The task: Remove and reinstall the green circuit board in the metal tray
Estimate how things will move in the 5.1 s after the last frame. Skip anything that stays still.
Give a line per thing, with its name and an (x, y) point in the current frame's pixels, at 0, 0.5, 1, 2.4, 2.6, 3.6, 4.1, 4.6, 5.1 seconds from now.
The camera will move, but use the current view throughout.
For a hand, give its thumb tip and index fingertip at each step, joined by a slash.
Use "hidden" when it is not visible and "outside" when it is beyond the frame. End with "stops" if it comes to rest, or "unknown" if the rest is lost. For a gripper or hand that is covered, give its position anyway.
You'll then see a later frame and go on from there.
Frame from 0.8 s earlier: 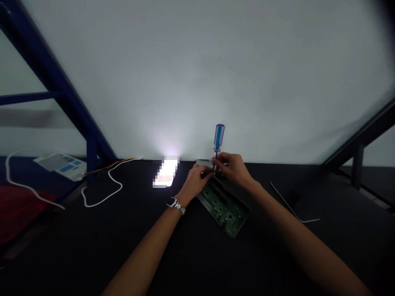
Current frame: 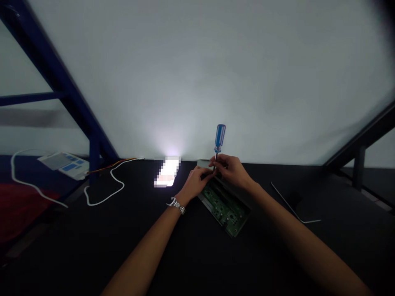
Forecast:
blue-handled screwdriver: (218, 150) (222, 149) (245, 167) (249, 171) (252, 170) (248, 171) stops
left hand: (214, 175)/(216, 175) (208, 174)/(212, 171) (208, 189)/(208, 186) (206, 173)/(207, 173) (203, 171)/(204, 172) (204, 180)/(209, 177) (203, 179)/(206, 180) (203, 179)/(207, 180) (200, 177)/(204, 177)
right hand: (214, 164)/(210, 161) (216, 163)/(215, 165) (233, 172)/(232, 172) (237, 169)/(236, 172) (239, 168)/(239, 171) (236, 170)/(236, 173) stops

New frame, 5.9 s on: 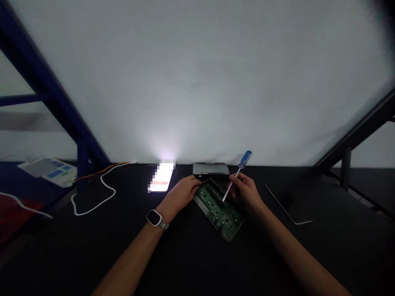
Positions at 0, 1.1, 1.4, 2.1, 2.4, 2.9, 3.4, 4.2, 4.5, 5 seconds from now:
blue-handled screwdriver: (238, 172) (229, 178) stops
green circuit board: (218, 209) (215, 205) (214, 206) (212, 207) (209, 207) (210, 194) (212, 188) (210, 191) (210, 186) (210, 190)
left hand: (199, 186)/(204, 186) (199, 181)/(206, 181) (200, 182)/(207, 181) (198, 183)/(205, 179) (199, 181)/(204, 180) (205, 179)/(209, 170) (213, 202)/(215, 173) (197, 185)/(207, 164) (195, 182)/(201, 158) (196, 173)/(190, 156)
right hand: (230, 175)/(231, 180) (230, 188)/(235, 191) (217, 195)/(225, 200) (214, 199)/(218, 201) (210, 200)/(214, 201) (212, 189)/(217, 196) (216, 191)/(215, 187) (220, 186)/(218, 190) (222, 185)/(218, 187) (224, 190)/(220, 180)

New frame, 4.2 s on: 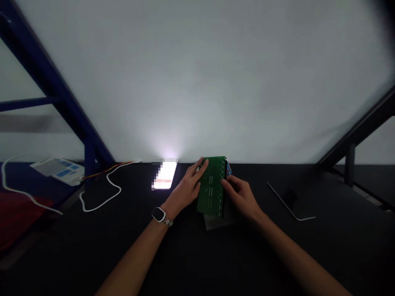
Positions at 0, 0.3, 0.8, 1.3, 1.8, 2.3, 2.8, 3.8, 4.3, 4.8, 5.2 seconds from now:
green circuit board: (212, 187) (211, 182) (212, 186) (209, 189) (218, 186) (217, 183) (209, 184) (215, 184) (203, 185) (212, 182) (220, 194)
left hand: (199, 181)/(209, 161) (197, 179)/(202, 154) (198, 170)/(192, 154) (206, 171)/(203, 182) (205, 171)/(212, 175) (208, 176)/(213, 175) (207, 175)/(215, 176) (208, 174)/(215, 175) (200, 171)/(213, 177) (210, 183)/(216, 176) (212, 203)/(213, 170)
right hand: (222, 182)/(219, 186) (224, 181)/(220, 183) (226, 186)/(221, 176) (217, 191)/(221, 186) (222, 188)/(224, 180) (226, 180)/(229, 171) (215, 194)/(214, 174) (222, 183)/(227, 186) (215, 188)/(213, 186) (219, 184)/(218, 183) (222, 186)/(219, 176)

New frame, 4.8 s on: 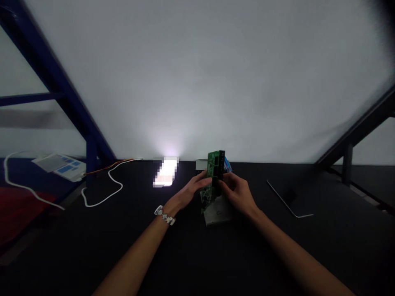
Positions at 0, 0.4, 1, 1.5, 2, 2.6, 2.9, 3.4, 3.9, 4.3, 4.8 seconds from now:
green circuit board: (213, 179) (221, 191) (215, 184) (212, 182) (212, 181) (225, 186) (216, 184) (215, 182) (207, 182) (220, 179) (208, 182)
left hand: (211, 179)/(218, 174) (213, 199)/(214, 168) (208, 188)/(205, 158) (202, 182)/(198, 151) (204, 177)/(200, 152) (219, 183)/(212, 162) (201, 166)/(205, 165) (211, 174)/(217, 173) (198, 166)/(215, 173) (206, 170)/(206, 164) unknown
right hand: (220, 181)/(219, 180) (223, 182)/(221, 173) (226, 180)/(221, 165) (226, 179)/(226, 178) (227, 185)/(226, 178) (220, 194)/(218, 181) (227, 183)/(232, 177) (224, 181)/(222, 177) (222, 180)/(222, 184) (228, 175)/(227, 175) (214, 189)/(207, 178)

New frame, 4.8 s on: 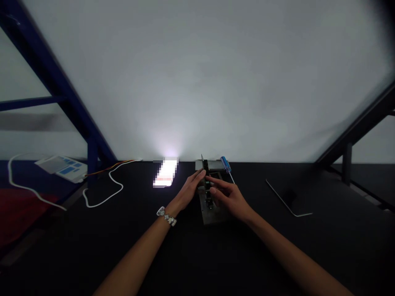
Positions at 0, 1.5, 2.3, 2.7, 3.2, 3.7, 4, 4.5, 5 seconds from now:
green circuit board: (207, 183) (210, 186) (214, 182) (216, 183) (217, 184) (213, 183) (201, 185) (213, 178) (210, 180)
right hand: (212, 189)/(206, 178) (213, 181)/(213, 177) (225, 181)/(220, 175) (215, 187)/(216, 180) (223, 182)/(227, 169) (221, 182)/(217, 171) (215, 189)/(209, 180) (214, 188)/(222, 187) (221, 179)/(222, 181)

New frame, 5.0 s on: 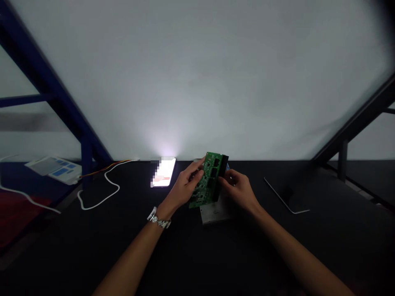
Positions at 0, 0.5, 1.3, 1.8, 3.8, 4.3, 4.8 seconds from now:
green circuit board: (209, 179) (215, 183) (211, 176) (215, 179) (209, 181) (210, 185) (220, 185)
left hand: (204, 172)/(209, 158) (213, 197)/(208, 163) (202, 181)/(196, 151) (201, 176)/(197, 151) (209, 175)/(212, 171) (195, 164)/(203, 165) (206, 172)/(208, 181)
right hand: (219, 178)/(220, 180) (217, 181)/(217, 170) (221, 180)/(221, 181) (223, 182)/(217, 175) (218, 181)/(216, 179) (217, 182)/(215, 184) (215, 194)/(210, 185)

